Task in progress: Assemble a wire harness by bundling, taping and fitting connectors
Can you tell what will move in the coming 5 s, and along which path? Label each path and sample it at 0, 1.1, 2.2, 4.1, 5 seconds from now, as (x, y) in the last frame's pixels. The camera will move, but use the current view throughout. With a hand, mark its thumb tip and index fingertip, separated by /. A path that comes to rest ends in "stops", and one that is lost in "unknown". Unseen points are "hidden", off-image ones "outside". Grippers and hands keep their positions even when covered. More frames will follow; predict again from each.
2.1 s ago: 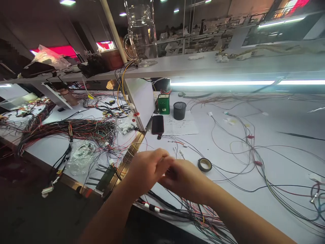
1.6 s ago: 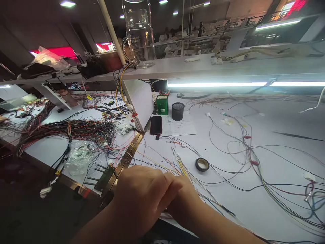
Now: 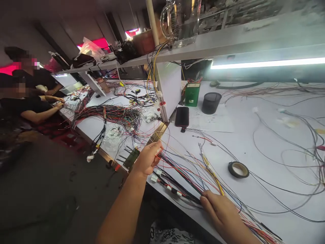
multicolored wire harness with white connectors: (196, 188) (196, 188) (216, 208) (213, 195) (219, 198)
black tape roll: (238, 169) (238, 169) (238, 169) (229, 174) (219, 156)
left hand: (162, 141)/(161, 148) (172, 159)/(174, 161) (198, 169)/(202, 159) (203, 159)/(205, 156) (204, 160)/(214, 154)
right hand: (201, 199)/(204, 208) (193, 198)/(187, 177) (199, 166)/(194, 178) (227, 192)/(232, 197) (211, 159)/(215, 161)

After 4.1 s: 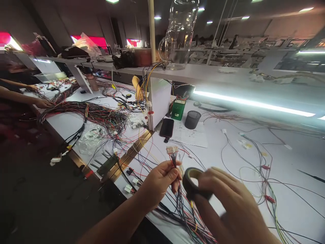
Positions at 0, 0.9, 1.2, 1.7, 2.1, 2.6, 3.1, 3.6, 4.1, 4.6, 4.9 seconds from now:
multicolored wire harness with white connectors: (182, 205) (187, 207) (185, 209) (182, 210) (164, 208) (171, 199) (157, 208) (169, 196) (182, 200) (184, 201) (183, 214)
black tape roll: (196, 184) (192, 168) (188, 167) (162, 163) (158, 173) (151, 190) (145, 198) (179, 180) (165, 197) (171, 186) (174, 191)
left hand: (177, 170)/(180, 167) (178, 171)/(187, 166) (178, 172)/(186, 163) (176, 178)/(176, 159) (158, 182)/(161, 163) (156, 178)/(161, 177) (155, 179)/(156, 174) (157, 177)/(162, 182) (166, 165)/(170, 169) (169, 167)/(178, 168) (183, 190)/(190, 190)
right hand: (192, 199)/(196, 204) (184, 169)/(188, 172) (185, 166)/(184, 167) (174, 170)/(172, 171) (160, 181)/(160, 181) (170, 204)/(168, 186) (162, 195)/(151, 183) (175, 176)/(171, 172) (176, 198)/(171, 187) (177, 180)/(169, 177) (177, 183)/(171, 175)

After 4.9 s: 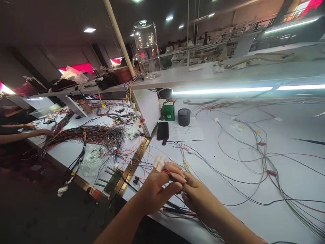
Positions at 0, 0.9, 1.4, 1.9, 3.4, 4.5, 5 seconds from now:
multicolored wire harness with white connectors: (185, 205) (188, 207) (187, 201) (188, 201) (205, 207) (194, 201) (210, 212)
black tape roll: (178, 188) (177, 187) (195, 184) (175, 195) (174, 201) (187, 188) (181, 206)
left hand: (180, 183)/(187, 181) (174, 177)/(181, 180) (169, 170)/(176, 175) (169, 166)/(173, 166) (169, 180)/(175, 180) (170, 181)/(178, 180) (174, 175)/(179, 174)
right hand: (177, 178)/(172, 173) (178, 181)/(175, 176) (187, 182)/(182, 179) (185, 191)/(181, 187) (183, 199)/(173, 194) (183, 186)/(182, 177) (189, 203)/(180, 198)

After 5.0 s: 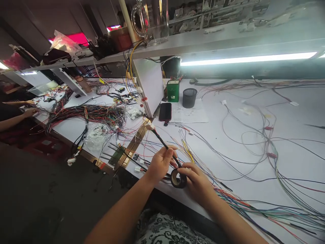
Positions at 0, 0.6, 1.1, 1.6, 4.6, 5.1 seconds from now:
multicolored wire harness with white connectors: (206, 184) (192, 189) (196, 187) (206, 188) (173, 199) (173, 199)
black tape roll: (178, 178) (171, 194) (186, 174) (180, 180) hidden (275, 165)
left hand: (174, 152)/(179, 152) (170, 182)/(172, 181) (172, 182)/(175, 180) (182, 170)/(184, 171) unknown
right hand: (186, 177)/(178, 172) (184, 187)/(173, 178) (184, 175)/(179, 168) (191, 182)/(183, 171) unknown

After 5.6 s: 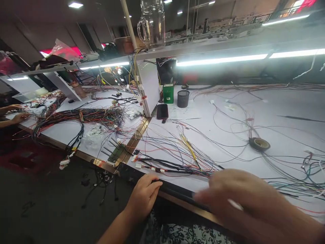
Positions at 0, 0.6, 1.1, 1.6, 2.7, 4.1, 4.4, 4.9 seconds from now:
multicolored wire harness with white connectors: (196, 171) (198, 170) (190, 168) (195, 163) (188, 159) (177, 166) (178, 169) (180, 169)
left hand: (156, 187)/(162, 184) (176, 175)/(177, 177) (176, 177)/(178, 178) (175, 169)/(180, 170) (170, 162)/(170, 163) (151, 139)/(155, 137) (158, 146)/(153, 142) (140, 154)/(142, 147)
right hand: (210, 183)/(199, 179) (206, 167)/(199, 166) (182, 161)/(175, 157) (185, 156)/(178, 148) (191, 163)/(186, 161) (186, 174)/(181, 178) (186, 175)/(183, 181) (188, 176)/(182, 180)

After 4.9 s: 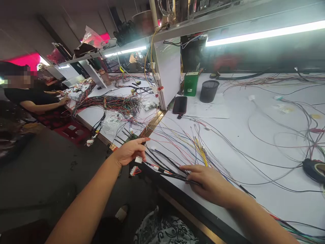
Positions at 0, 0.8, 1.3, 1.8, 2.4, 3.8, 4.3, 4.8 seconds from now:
multicolored wire harness with white connectors: (187, 178) (185, 177) (194, 186) (203, 184) (205, 185) (208, 187) (181, 165) (202, 184)
left hand: (147, 150)/(151, 142) (150, 156)/(158, 147) (177, 170)/(175, 167) (185, 162)/(183, 157) (179, 144)/(186, 145) (176, 156)/(176, 157) (131, 121)/(135, 112) (87, 99)/(89, 100)
right hand: (196, 184)/(188, 187) (197, 185)/(190, 188) (206, 201)/(194, 201) (220, 198)/(207, 198) (222, 202)/(212, 206) (228, 209)/(207, 191) (195, 165)/(182, 154) (194, 161)/(188, 156)

